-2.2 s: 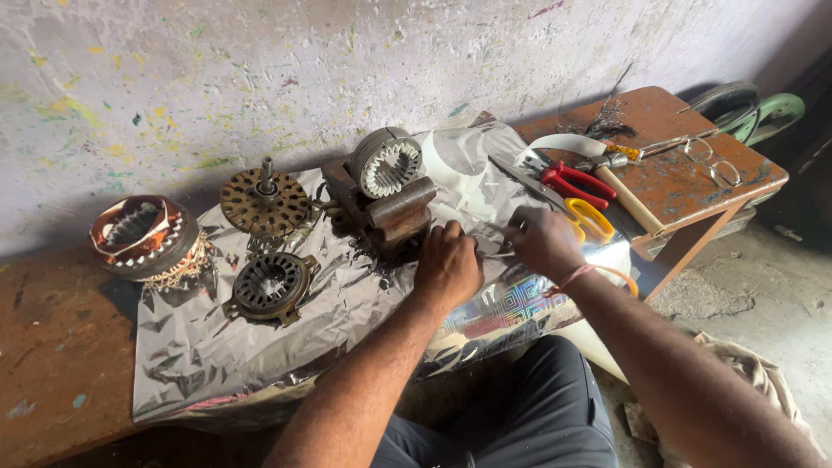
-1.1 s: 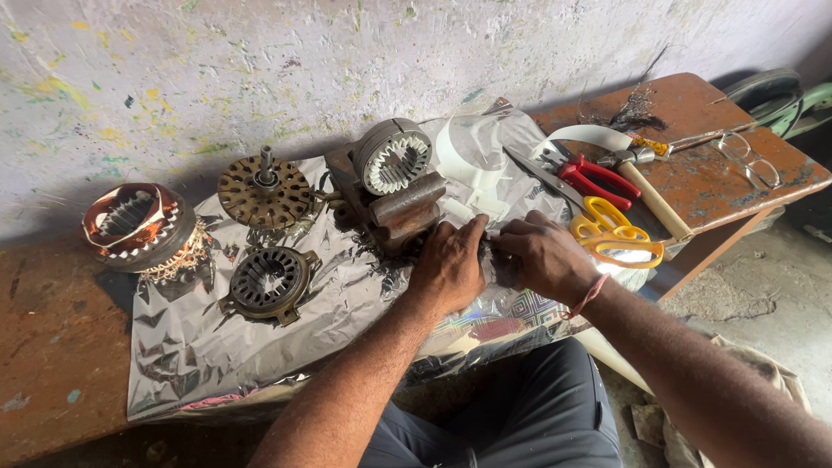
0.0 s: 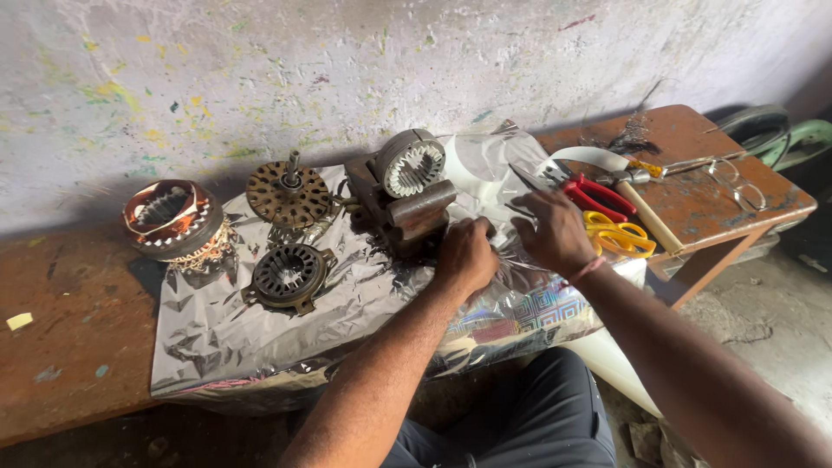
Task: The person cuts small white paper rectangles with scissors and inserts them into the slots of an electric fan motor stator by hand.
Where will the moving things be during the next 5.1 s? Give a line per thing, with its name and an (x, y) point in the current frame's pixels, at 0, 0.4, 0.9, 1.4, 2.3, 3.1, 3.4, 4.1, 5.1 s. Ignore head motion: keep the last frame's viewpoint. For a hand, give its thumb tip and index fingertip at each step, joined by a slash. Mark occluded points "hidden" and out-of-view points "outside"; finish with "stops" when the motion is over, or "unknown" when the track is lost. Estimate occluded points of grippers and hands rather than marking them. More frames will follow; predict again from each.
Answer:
small yellow-handled scissors: (588, 230) (525, 220) stops
small folded white paper piece: (480, 236) (475, 233) (414, 176) (413, 170) (418, 169) (409, 166) (435, 246) (466, 270) (465, 200)
left hand: (483, 244)/(483, 227) (472, 236)/(467, 226) (447, 254)/(439, 257) (450, 258)/(439, 259) (449, 256)/(439, 258) (449, 255)/(437, 257) (444, 250)/(432, 251) (459, 273)/(454, 275) (465, 207)/(465, 215)
right hand: (520, 219)/(516, 204) (487, 237)/(486, 231) (433, 194)/(417, 175) (436, 191)/(412, 165) (437, 185)/(420, 171) (421, 178)/(418, 171) (435, 204)/(440, 208) (599, 258)/(599, 230) (604, 215)/(597, 192)

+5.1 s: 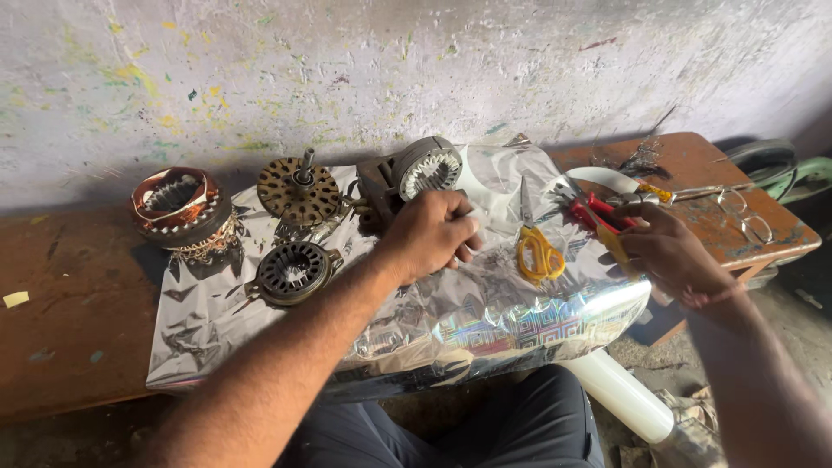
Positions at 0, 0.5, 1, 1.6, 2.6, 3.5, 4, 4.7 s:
large yellow-handled scissors: (605, 231) (521, 238) (520, 234) (536, 235) (572, 205) (563, 203) stops
small folded white paper piece: (476, 214) (479, 128) (485, 129) (491, 126) (480, 226) (495, 257) stops
left hand: (476, 222)/(474, 230) (476, 125)/(472, 137) (481, 131)/(479, 141) (488, 128)/(484, 139) (485, 235)/(497, 223) (486, 261)/(489, 247) (477, 266)/(482, 250) (478, 269)/(481, 263)
right hand: (611, 239)/(605, 215) (534, 305)/(510, 257) (522, 302)/(506, 249) (529, 304)/(518, 247) (568, 220)/(575, 212) (507, 266)/(506, 253) (495, 266)/(493, 258) (500, 267)/(500, 260)

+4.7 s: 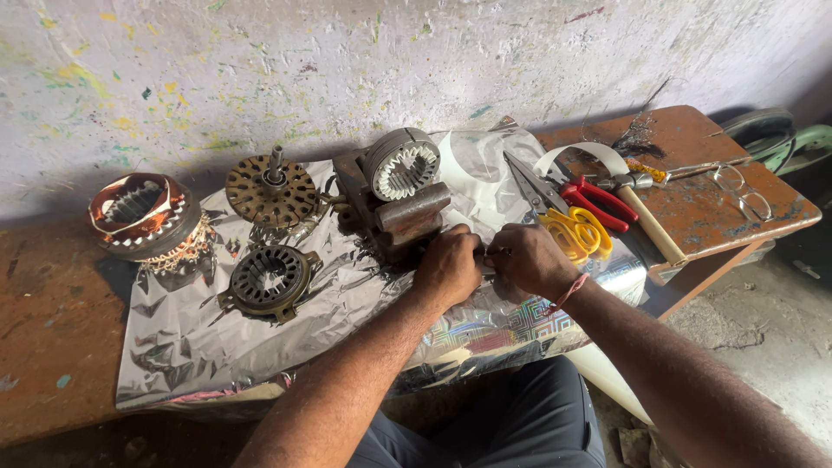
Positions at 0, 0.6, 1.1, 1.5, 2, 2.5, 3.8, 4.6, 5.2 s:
small yellow-handled scissors: (549, 216) (549, 216) (551, 238) (559, 234) (578, 294) (592, 273) (582, 285) (585, 283) (629, 260)
left hand: (470, 263)/(473, 256) (469, 270)/(476, 259) (468, 276)/(475, 263) (478, 270)/(475, 262) (498, 267)/(478, 265) (482, 287)/(471, 274) (492, 282)/(478, 260) (472, 272)/(483, 218) (476, 253)/(482, 231)
right hand: (492, 259)/(493, 253) (495, 263)/(490, 258) (531, 197)/(535, 201) (540, 203)/(547, 190) (538, 253)/(530, 244) (509, 254)/(512, 256) (500, 275)/(494, 257) (497, 282)/(493, 266) (557, 236)/(541, 225)

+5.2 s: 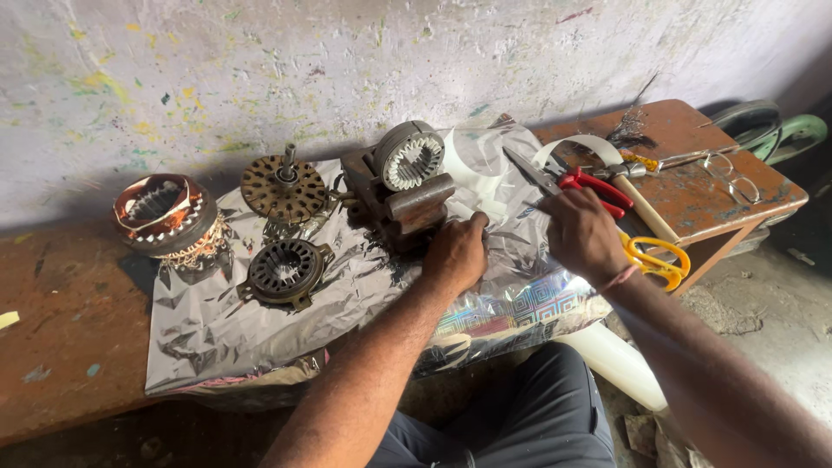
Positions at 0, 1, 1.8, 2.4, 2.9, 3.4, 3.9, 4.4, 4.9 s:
small yellow-handled scissors: (621, 243) (565, 209) stops
small folded white paper piece: hidden (474, 224) (447, 240) (442, 243) (439, 169) (429, 160) (424, 162) (417, 167) (415, 167)
left hand: (477, 244)/(481, 224) (463, 231)/(463, 219) (445, 243)/(450, 245) (445, 249)/(444, 251) (342, 163)/(355, 169) (356, 174)/(365, 187) stops
right hand: (552, 223)/(536, 214) (488, 233)/(489, 232) (455, 258)/(450, 234) (448, 260)/(442, 246) (439, 174)/(441, 166) (431, 163)/(437, 164) (432, 175)/(431, 173) (431, 190)/(433, 181) (425, 185)/(425, 174)

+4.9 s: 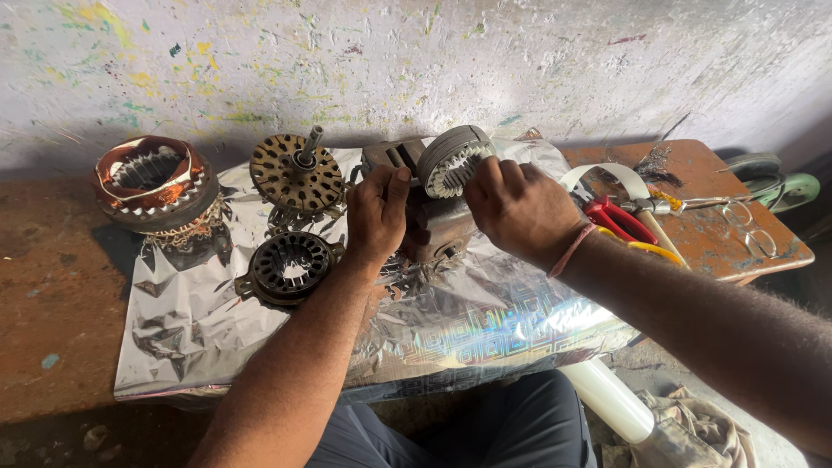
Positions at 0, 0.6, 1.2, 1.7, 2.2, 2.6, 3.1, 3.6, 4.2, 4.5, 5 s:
small folded white paper piece: (472, 175) (483, 170) (491, 174) (487, 171) (490, 169) (489, 169) hidden hidden hidden hidden hidden
left hand: (404, 170)/(404, 190) (402, 170)/(402, 190) (401, 174)/(399, 195) (402, 174)/(402, 193) (403, 176)/(404, 190) (401, 175)/(401, 186) (436, 151)/(447, 111) (442, 162)/(443, 117) (446, 168)/(451, 120) (451, 167)/(450, 113) (453, 170)/(452, 111)
right hand: (479, 197)/(481, 186) (489, 197)/(503, 179) (501, 182)/(500, 182) (502, 177)/(511, 164) (498, 178)/(501, 172) (496, 169)/(509, 170) (466, 221)/(492, 183) (459, 224)/(498, 178) (485, 228)/(507, 165) (481, 231)/(502, 167) (478, 233)/(504, 172)

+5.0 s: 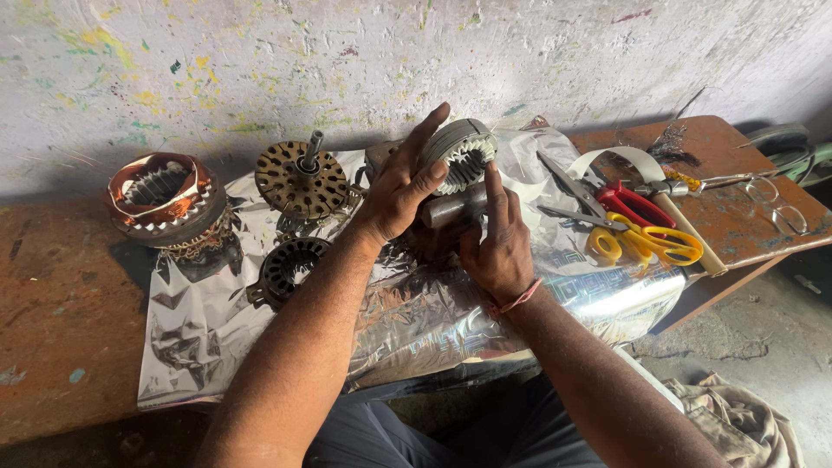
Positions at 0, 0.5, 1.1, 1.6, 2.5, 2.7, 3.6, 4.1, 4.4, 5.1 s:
small white paper rectangle: hidden hidden hidden hidden hidden (529, 214) (558, 209) (538, 252) (528, 256) (579, 264)
left hand: (443, 166)/(441, 105) (439, 166)/(447, 106) (444, 173)/(452, 110) (443, 172)/(451, 113) (404, 146)/(411, 119) (404, 144)/(412, 120) (380, 136)/(384, 114) (545, 263)/(531, 246) (523, 238)/(522, 242) (472, 212)/(452, 188)
right hand: (478, 226)/(498, 163) (481, 230)/(499, 163) (478, 230)/(501, 159) (477, 234)/(502, 164) (529, 225)/(532, 209) (535, 221)/(532, 206) (553, 203)/(558, 203) (554, 219)/(546, 205) (541, 277)/(539, 268) (554, 252)/(562, 241)

